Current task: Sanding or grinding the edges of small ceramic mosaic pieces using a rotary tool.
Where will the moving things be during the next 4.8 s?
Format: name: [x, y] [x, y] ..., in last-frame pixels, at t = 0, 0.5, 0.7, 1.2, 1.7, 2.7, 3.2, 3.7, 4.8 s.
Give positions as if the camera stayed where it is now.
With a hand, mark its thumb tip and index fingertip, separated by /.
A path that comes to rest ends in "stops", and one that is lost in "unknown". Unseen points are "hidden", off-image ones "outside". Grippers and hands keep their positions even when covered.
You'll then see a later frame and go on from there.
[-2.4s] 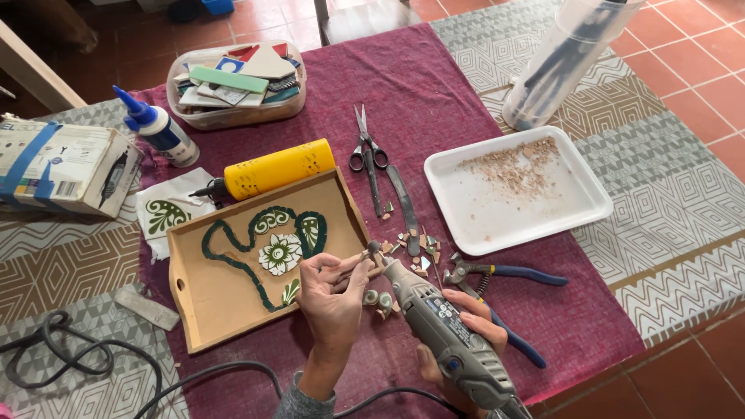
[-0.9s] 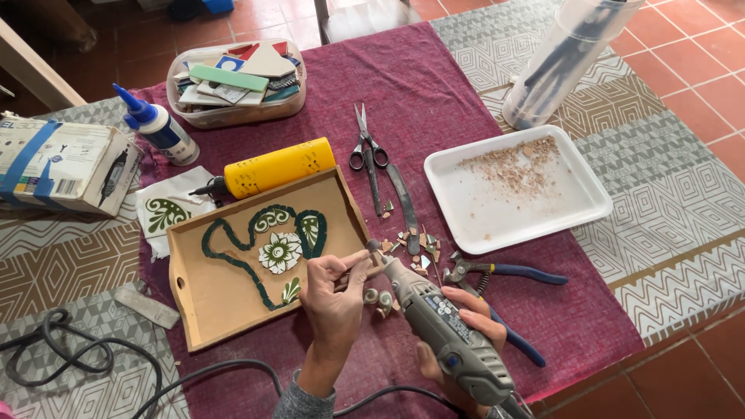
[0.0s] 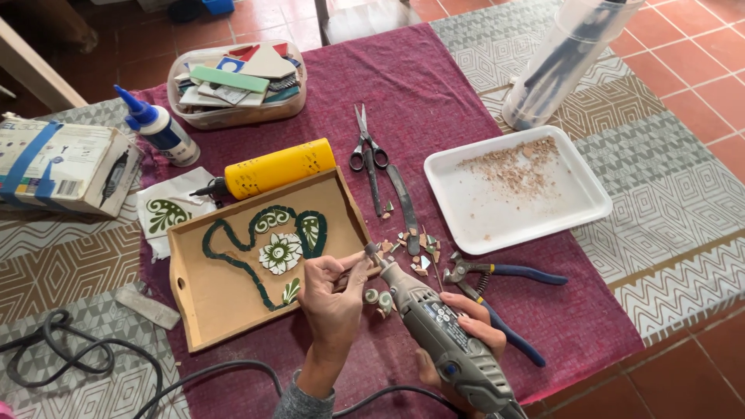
left hand: [367, 265]/[342, 271] [370, 268]/[344, 274] [368, 266]/[342, 271] [365, 264]/[358, 247] [364, 258]/[363, 245] [366, 265]/[335, 253] [366, 263]/[335, 258] [367, 267]/[336, 262] [365, 268]/[332, 266]

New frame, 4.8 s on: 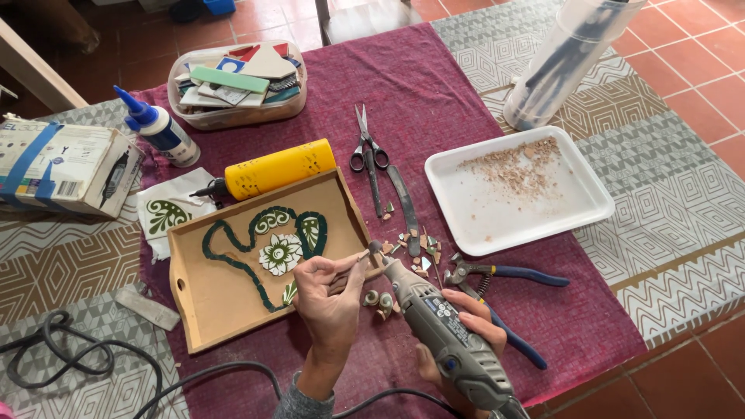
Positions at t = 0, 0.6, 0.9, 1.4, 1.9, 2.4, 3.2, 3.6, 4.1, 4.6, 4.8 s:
left hand: [365, 268]/[332, 266] [366, 266]/[336, 266] [363, 266]/[335, 265] [364, 266]/[336, 265] [365, 266]/[335, 266] [366, 266]/[332, 265] [367, 267]/[334, 268] [364, 265]/[356, 244] [361, 263]/[356, 249] [366, 265]/[336, 247] [366, 266]/[333, 257]

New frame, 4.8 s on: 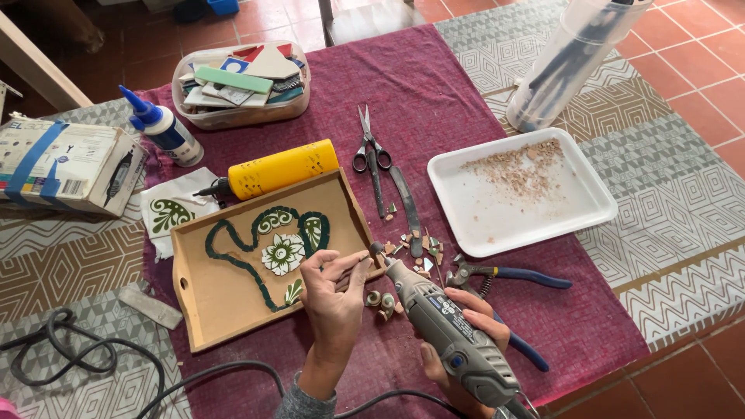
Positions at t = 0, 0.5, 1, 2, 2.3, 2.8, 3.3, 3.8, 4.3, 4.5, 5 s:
gray corded rotary tool: [451, 328] [445, 335] [447, 334] [440, 341] [446, 331] [452, 331] [470, 331] [527, 304] [519, 299] [514, 294] [497, 314]
small green and white ceramic piece: [369, 256] [365, 259] [368, 258] [363, 261] [365, 258] [367, 258] [373, 258] [395, 286] [413, 309] stops
left hand: [369, 266]/[337, 257] [365, 265]/[336, 248] [367, 263]/[338, 248] [364, 263]/[338, 247] [363, 262]/[333, 246] [364, 266]/[332, 251] [371, 265]/[370, 249] [413, 313]/[411, 303] [386, 255]/[384, 253] [388, 250]/[387, 246] [378, 257]/[375, 241]
right hand: [421, 349]/[468, 314] [413, 353]/[463, 320] [415, 351]/[466, 318] [410, 357]/[457, 321] [416, 350]/[465, 314] [423, 348]/[470, 315] [439, 351]/[491, 319] [560, 345]/[550, 297] [530, 320]/[528, 289] [543, 321]/[526, 280] [494, 332]/[521, 297]

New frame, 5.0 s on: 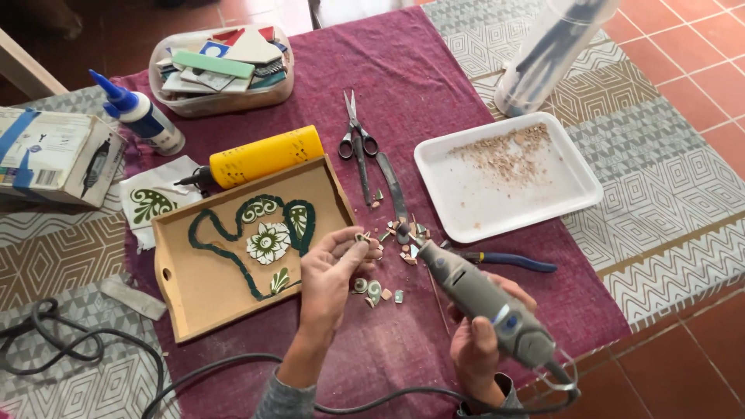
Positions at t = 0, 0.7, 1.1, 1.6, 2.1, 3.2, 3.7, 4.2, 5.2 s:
gray corded rotary tool: [483, 300] [439, 333] [437, 333] [436, 334] [437, 335] [440, 333] [448, 328] [443, 330] [453, 324]
small ceramic shard: [363, 239] [366, 246] [366, 250] [366, 251] [366, 253] [366, 252] [370, 253] [369, 251] [363, 249]
left hand: [364, 247]/[361, 230] [366, 260]/[362, 245] [367, 260]/[363, 247] [366, 261]/[343, 254] [365, 262]/[342, 255] [366, 262]/[340, 256] [365, 261]/[339, 257] [364, 260]/[338, 258] [367, 260]/[362, 246]
right hand: [480, 318]/[507, 283] [412, 348]/[465, 326] [411, 350]/[462, 326] [411, 352]/[460, 326] [412, 354]/[462, 327] [412, 350]/[462, 323] [418, 346]/[469, 318] [416, 348]/[467, 321] [427, 346]/[476, 318]

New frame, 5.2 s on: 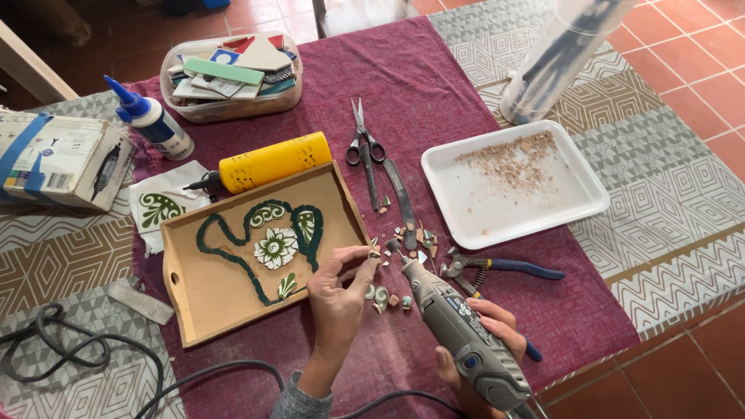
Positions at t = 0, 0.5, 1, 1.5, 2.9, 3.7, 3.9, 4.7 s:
gray corded rotary tool: [463, 329] [457, 332] [454, 334] [453, 336] [453, 338] [465, 323] [458, 336] [444, 348]
left hand: [377, 264]/[373, 250] [379, 266]/[344, 246] [378, 267]/[348, 247] [379, 268]/[356, 253] [377, 265]/[377, 256] [377, 260]/[372, 254] [383, 270]/[381, 258] [381, 271]/[379, 262]
right hand: [437, 351]/[487, 323] [430, 352]/[480, 322] [427, 353]/[479, 325] [426, 355]/[477, 327] [426, 360]/[476, 328] [438, 342]/[493, 319] [429, 353]/[483, 327] [422, 366]/[471, 342]

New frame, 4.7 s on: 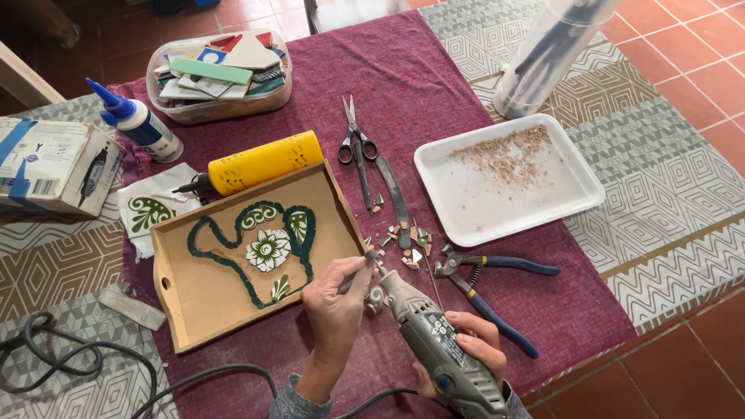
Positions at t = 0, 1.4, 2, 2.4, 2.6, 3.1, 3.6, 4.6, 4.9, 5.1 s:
right hand: [416, 364]/[465, 339] [418, 362]/[468, 335] stops

